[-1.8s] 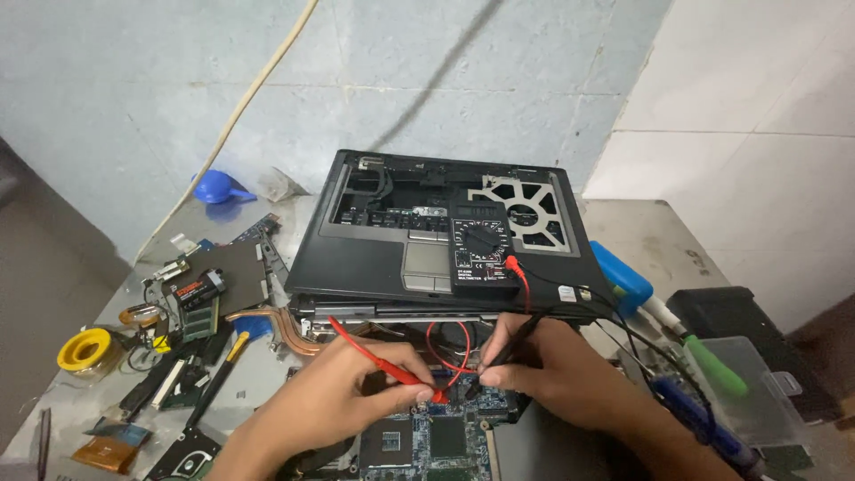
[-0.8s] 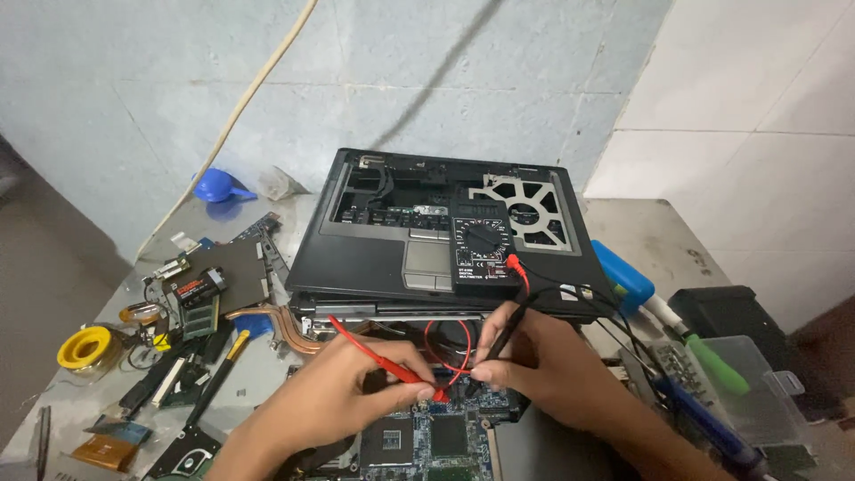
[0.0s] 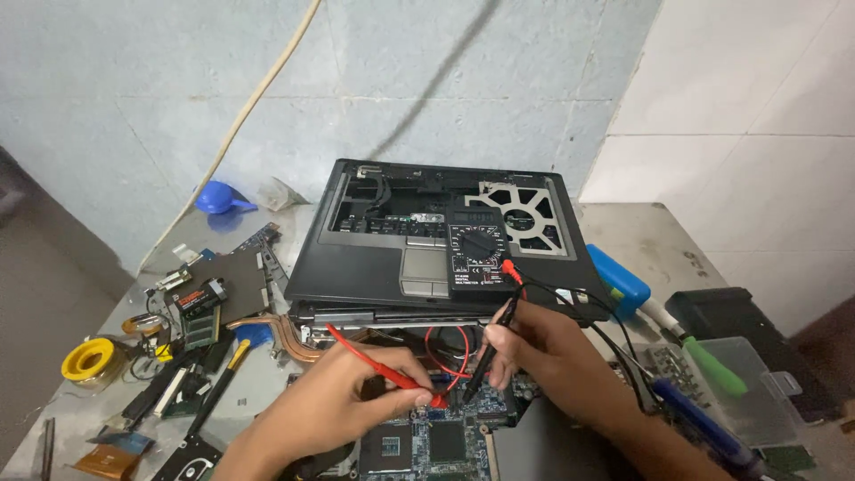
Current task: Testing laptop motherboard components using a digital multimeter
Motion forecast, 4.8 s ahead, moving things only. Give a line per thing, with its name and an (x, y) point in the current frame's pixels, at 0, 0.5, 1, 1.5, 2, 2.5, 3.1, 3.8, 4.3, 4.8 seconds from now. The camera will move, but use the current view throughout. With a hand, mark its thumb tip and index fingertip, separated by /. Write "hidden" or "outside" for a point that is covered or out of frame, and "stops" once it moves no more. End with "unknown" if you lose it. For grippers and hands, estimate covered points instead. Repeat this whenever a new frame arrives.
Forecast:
right hand: (490, 331)/(493, 352) (487, 334)/(492, 351) (496, 340)/(487, 344) (488, 346)/(512, 359) (489, 349)/(516, 377) (499, 358)/(501, 365) (491, 354)/(508, 361) stops

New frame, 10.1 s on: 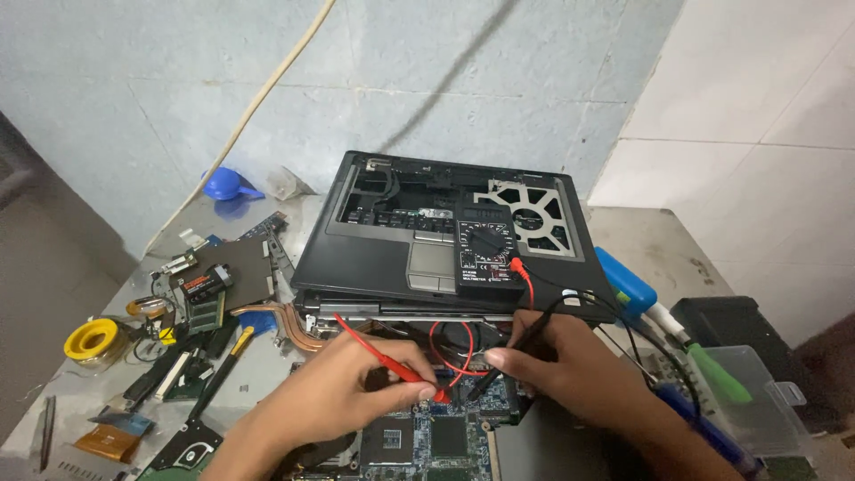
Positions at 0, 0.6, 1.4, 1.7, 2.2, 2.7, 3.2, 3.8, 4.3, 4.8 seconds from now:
right hand: (488, 354)/(526, 364) (490, 356)/(510, 363) (488, 358)/(518, 368) (487, 355)/(522, 370) (492, 363)/(505, 366) (485, 359)/(518, 368) (486, 360)/(507, 367) (488, 368)/(505, 373) (484, 364)/(519, 369) (487, 365)/(507, 369)

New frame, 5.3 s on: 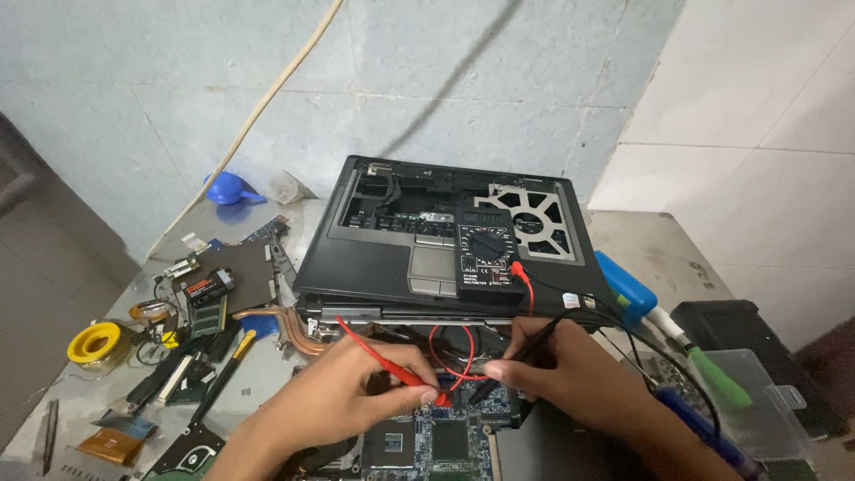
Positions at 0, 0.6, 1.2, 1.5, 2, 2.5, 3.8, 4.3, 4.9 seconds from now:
right hand: (484, 368)/(515, 374) (490, 373)/(502, 373) (483, 371)/(517, 376) (490, 376)/(505, 381) (483, 371)/(516, 376) (488, 373)/(507, 380) (483, 369)/(519, 378) (489, 377)/(500, 382) (488, 374)/(502, 377)

